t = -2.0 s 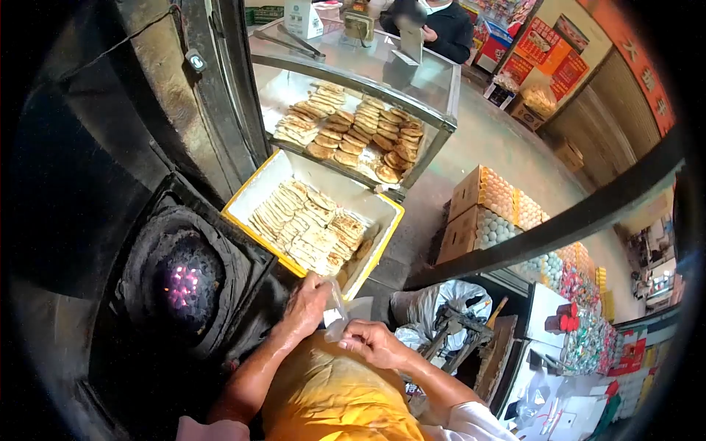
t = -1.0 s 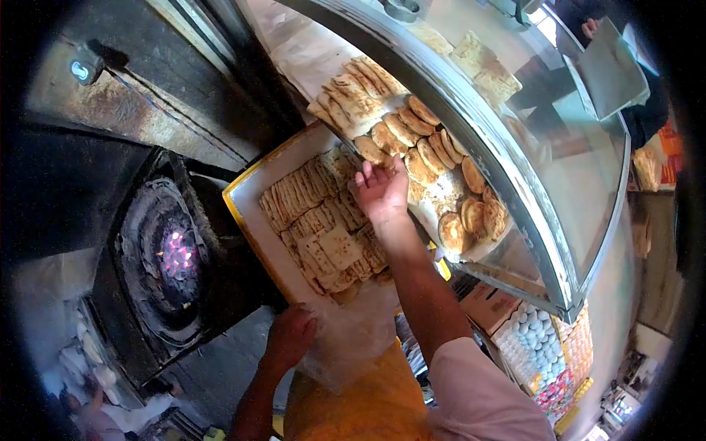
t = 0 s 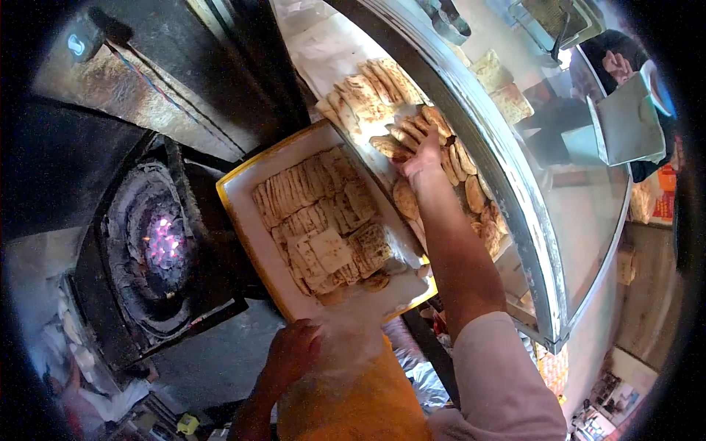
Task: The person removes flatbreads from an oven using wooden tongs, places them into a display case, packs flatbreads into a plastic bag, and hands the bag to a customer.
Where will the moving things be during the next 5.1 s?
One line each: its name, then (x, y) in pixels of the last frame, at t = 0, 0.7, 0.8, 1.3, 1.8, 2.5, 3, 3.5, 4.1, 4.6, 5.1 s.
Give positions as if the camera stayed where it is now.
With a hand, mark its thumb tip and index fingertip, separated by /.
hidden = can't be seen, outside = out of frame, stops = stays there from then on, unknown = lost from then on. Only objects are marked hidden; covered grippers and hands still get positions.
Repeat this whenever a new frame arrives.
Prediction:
clear plastic bag: (344, 340) (311, 331) (307, 327) (327, 286) (310, 328) (350, 329) (337, 313) (321, 306) (303, 302) (296, 305) (317, 307)
stack of round flatbreads: (406, 135) (401, 139) (402, 142) (382, 212) (340, 299) (341, 334) (332, 316) (320, 307) (303, 310) (286, 307) (306, 309)
dark browned round flatbread: hidden hidden hidden hidden hidden hidden hidden (483, 243) (485, 236) (479, 241) (300, 315)
left hand: (316, 340)/(316, 330) (260, 318)/(257, 314) (258, 308)/(256, 304) (277, 284)/(283, 250) (284, 333)/(280, 278) (313, 349)/(332, 343) (305, 320)/(317, 302) (300, 315)/(310, 295) (298, 324)/(309, 307) (279, 316)/(283, 291) (275, 311)/(285, 278)
right hand: (434, 121)/(413, 130) (424, 133)/(416, 141) (424, 139)/(417, 149) (412, 231)/(396, 210) (366, 325)/(355, 289) (346, 322)/(359, 309) (466, 259)/(456, 258) (465, 232)/(504, 227) (473, 234)/(508, 218) (479, 227)/(488, 218) (370, 288)/(373, 281)

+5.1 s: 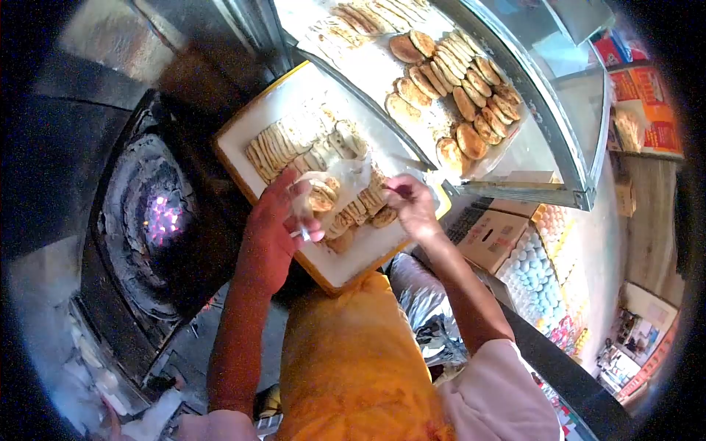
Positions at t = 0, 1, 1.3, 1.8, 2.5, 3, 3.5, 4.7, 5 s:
clear plastic bag: (334, 193) (322, 185) (318, 188) (311, 187) (324, 184) (323, 188) (374, 177) (323, 189) (330, 207)
stack of round flatbreads: (323, 193) (327, 187) (323, 189) (311, 186) (327, 180) (333, 183) (358, 179) (311, 198) (335, 199)
golden round flatbread: (449, 155) (449, 155) (449, 155) (449, 155) (449, 155) (449, 155) (449, 155) (416, 159) (324, 215)
left hand: (290, 199)/(295, 175) (298, 210)/(299, 196) (294, 235)/(292, 222) (291, 227)/(289, 214) (303, 212)/(299, 202) (301, 219)/(297, 208) (333, 204)/(330, 188) (311, 232)/(298, 195) (312, 233)/(298, 189)
right hand: (383, 195)/(384, 187) (339, 191)/(353, 179) (345, 194)/(346, 197) (351, 195)/(345, 197) (369, 186)/(365, 182) (340, 224)/(338, 197) (423, 180)/(434, 157) (441, 165)/(441, 156) (358, 208)/(360, 197)

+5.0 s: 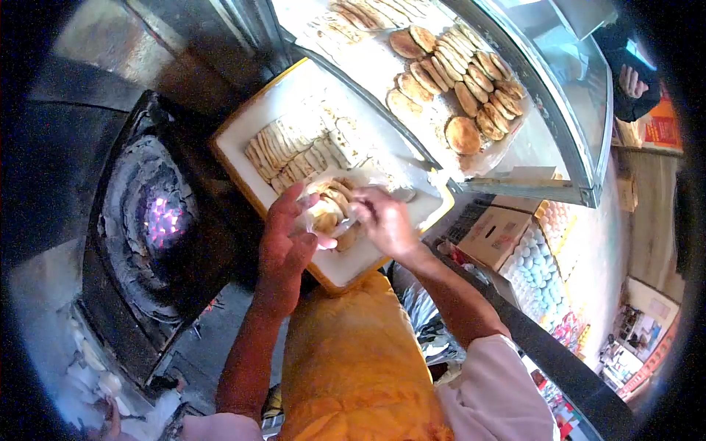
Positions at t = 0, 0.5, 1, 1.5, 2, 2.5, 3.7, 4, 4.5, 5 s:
clear plastic bag: (332, 207) (330, 266) (437, 361) (561, 227) (601, 190) (607, 158) (607, 49) stops
stack of round flatbreads: (336, 198) (327, 322) outside (580, 243) (627, 209) (637, 186) hidden hidden hidden hidden
golden round flatbread: (325, 215) (321, 281) (464, 237) (546, 203) (586, 184) (591, 163) hidden hidden hidden hidden
clear plastic bag: hidden hidden hidden hidden hidden hidden hidden outside outside (459, 432)
left hand: (313, 234)/(298, 189) (299, 331)/(276, 253) (428, 392)/(444, 361) (370, 293)/(373, 283) (412, 295)/(404, 281) (398, 291)/(388, 280) (326, 350)/(333, 338) (325, 368)/(328, 366) (356, 413)/(360, 405) (363, 424)/(364, 416)
right hand: (360, 207)/(362, 195) (370, 254)/(362, 261) (516, 349)/(498, 348) (588, 224)/(580, 223) (640, 183)/(636, 183) (650, 151)/(650, 136) (476, 358)/(507, 351) (437, 422)/(449, 423) outside outside

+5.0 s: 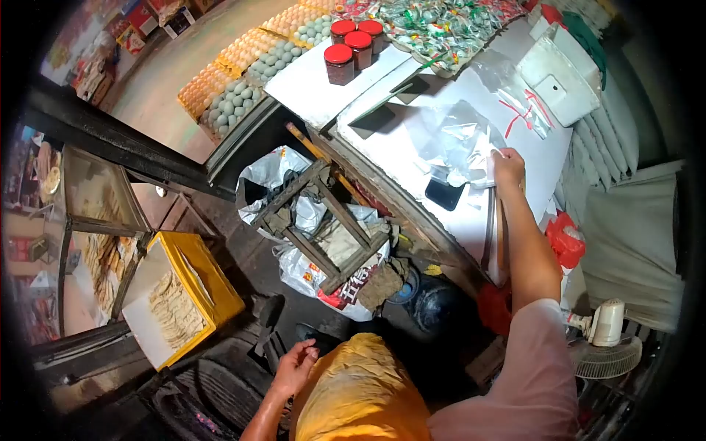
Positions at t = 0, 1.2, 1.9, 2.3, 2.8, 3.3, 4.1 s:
clear plastic bag: (463, 146) (409, 216) (228, 302) (152, 377) (134, 408) (103, 354) (106, 330)
left hand: (313, 353)/(313, 344) (377, 204)/(379, 213) (207, 304)/(217, 284) (198, 376)/(193, 363) (148, 388)/(126, 370) (122, 338)/(114, 331) (116, 322)/(120, 320)
right hand: (494, 153)/(499, 153) (427, 251)/(423, 240) (336, 259)/(318, 250) (166, 328)/(168, 322) (144, 367)/(145, 368) (119, 326)/(119, 329) (115, 313)/(119, 316)

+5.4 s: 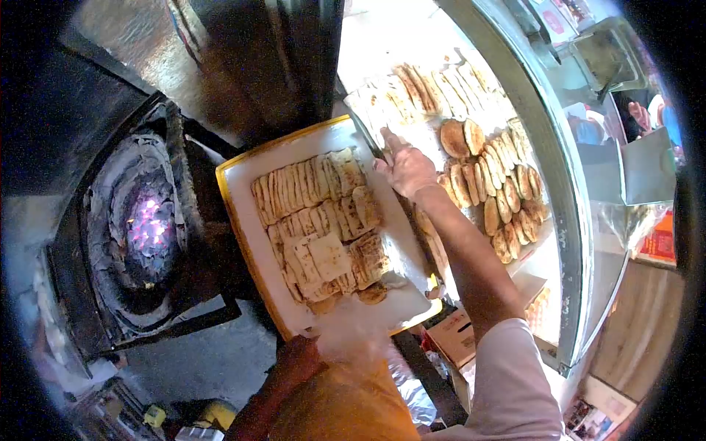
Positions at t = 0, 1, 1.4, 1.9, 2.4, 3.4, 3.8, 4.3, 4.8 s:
clear plastic bag: (359, 329) (350, 323) (352, 318) (357, 316) (369, 263) (404, 207) (354, 285) outside hidden
stack of pale rectangular flatbreads: (397, 101) (398, 99) (397, 98) (398, 103) (393, 105) (403, 114) (428, 167) (410, 356) (569, 424)
left hand: (318, 352)/(318, 335) (314, 342)/(314, 330) (316, 336)/(315, 324) (321, 333)/(321, 324) (346, 243)/(342, 237) (366, 211)/(367, 201) (301, 287)/(311, 258) outside unknown
right hand: (380, 162)/(389, 129) (405, 112)/(428, 97) (411, 109)/(428, 103) (420, 110)/(425, 104) (393, 90)/(425, 86) (395, 138)/(423, 109) (448, 195)/(448, 166) outside/(409, 414) unknown

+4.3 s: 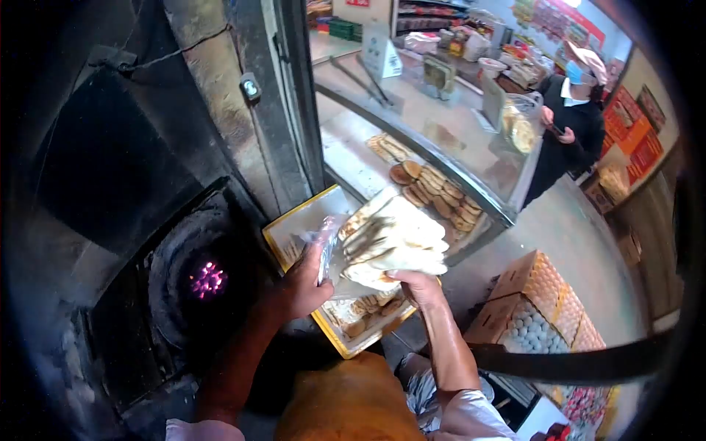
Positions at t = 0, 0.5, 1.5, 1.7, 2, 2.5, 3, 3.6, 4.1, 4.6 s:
clear plastic bag: (340, 259) (472, 200) (532, 139) (525, 140) (520, 141) (518, 141) (525, 151) (517, 151) (532, 147) (529, 138)
stack of pale rectangular flatbreads: (392, 243) (478, 191) (533, 141) (527, 145) (522, 146) (520, 146) (525, 154) (518, 160) (532, 154) hidden
left hand: (327, 279)/(328, 228) (411, 209)/(442, 173) (546, 124)/(537, 113) (539, 118)/(530, 114) (521, 118)/(524, 122) (524, 108)/(524, 125) (523, 127)/(534, 110) (528, 124)/(527, 133) (532, 136)/(530, 135) (526, 144)/(526, 143)
right hand: (390, 272)/(392, 243) (489, 217)/(505, 177) (536, 111)/(536, 105) (533, 117)/(532, 108) (539, 128)/(540, 127) (537, 132)/(542, 129) (525, 134)/(524, 124) (517, 136)/(516, 136) (531, 145)/(535, 125) (530, 150)/(535, 150)

